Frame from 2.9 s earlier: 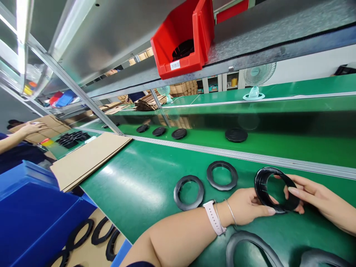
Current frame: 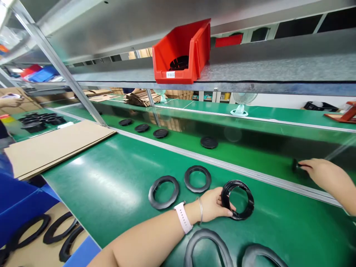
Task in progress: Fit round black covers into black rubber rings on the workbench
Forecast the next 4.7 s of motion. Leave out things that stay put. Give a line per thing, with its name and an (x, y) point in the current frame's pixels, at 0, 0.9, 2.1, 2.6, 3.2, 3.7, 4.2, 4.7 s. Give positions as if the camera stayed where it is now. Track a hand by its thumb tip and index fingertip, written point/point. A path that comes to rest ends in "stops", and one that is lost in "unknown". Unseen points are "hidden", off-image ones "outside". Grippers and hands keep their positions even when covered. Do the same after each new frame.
black rubber ring: (238, 200) (242, 195) (245, 200) stops
round black cover: hidden (275, 181) (255, 201) (252, 201) (256, 201) (250, 201) (247, 200) (249, 198)
left hand: (238, 220)/(230, 201) (234, 213)/(224, 200) (240, 220)/(228, 197) stops

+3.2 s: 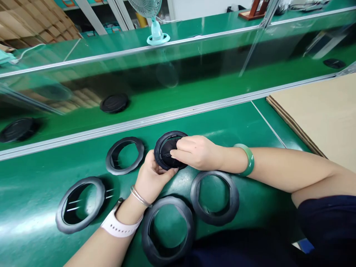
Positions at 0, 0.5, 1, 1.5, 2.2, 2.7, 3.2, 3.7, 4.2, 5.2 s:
black rubber ring: (172, 151) (172, 152) (175, 150) (172, 150) (162, 160) (133, 180) (139, 178) (201, 86) (189, 86) (189, 86)
round black cover: (172, 151) (172, 152) (175, 150) (172, 150) (163, 161) (134, 180) (140, 179) (201, 85) (189, 85) (189, 85)
left hand: (180, 168)/(165, 154) (180, 169)/(166, 154) (181, 169)/(165, 156) (180, 168)/(164, 154) (175, 168)/(163, 147) (170, 163)/(163, 151) (171, 163)/(165, 153) (170, 165)/(166, 151) (173, 170)/(173, 160) (173, 174)/(174, 162)
right hand: (176, 154)/(181, 158) (173, 155)/(178, 155) (175, 154)/(172, 151) (173, 154)/(167, 147) (174, 144)/(179, 143) (169, 164)/(168, 146) (171, 161)/(173, 148) (203, 98)/(207, 87) (187, 138)/(177, 130) (189, 136)/(179, 128)

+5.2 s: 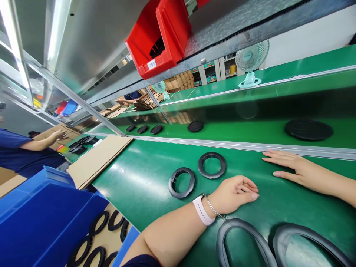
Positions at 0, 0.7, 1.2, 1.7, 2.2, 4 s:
black rubber ring: (314, 251) (314, 251) (315, 251) (262, 182) (253, 177) (265, 191)
left hand: (264, 200)/(256, 190) (263, 200)/(257, 190) outside/(290, 266) (257, 208)/(255, 190) (243, 173)/(244, 178) (267, 223)/(263, 205)

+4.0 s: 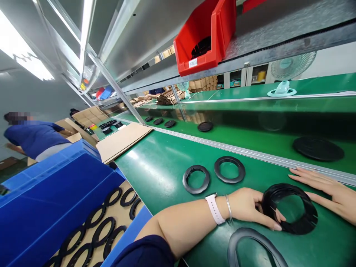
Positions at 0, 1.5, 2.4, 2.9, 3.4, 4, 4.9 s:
black rubber ring: (289, 208) hidden hidden (276, 193) (273, 190) (276, 194) (277, 195)
round black cover: hidden hidden hidden (354, 183) (320, 175) (317, 188) (310, 195)
right hand: (304, 194)/(291, 176) (298, 187)/(290, 173) outside (331, 182)/(323, 180) (314, 178)/(315, 180) (302, 195)/(291, 192) (302, 201)/(292, 203)

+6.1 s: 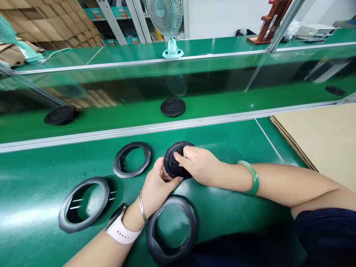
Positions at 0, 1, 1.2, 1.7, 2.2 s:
left hand: (184, 176)/(174, 161) (182, 180)/(170, 157) (180, 175)/(172, 158) (176, 168)/(172, 159) (175, 166)/(170, 156)
right hand: (183, 162)/(175, 154) (180, 153)/(184, 150) (180, 154)/(187, 151) (178, 172)/(176, 154) (178, 163)/(180, 148)

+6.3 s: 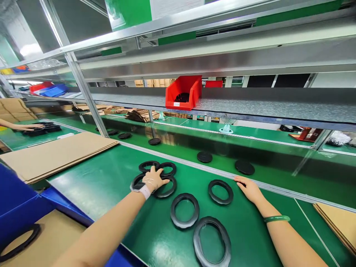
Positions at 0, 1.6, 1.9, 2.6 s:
bunch of black rubber rings: (155, 178) (188, 178) stops

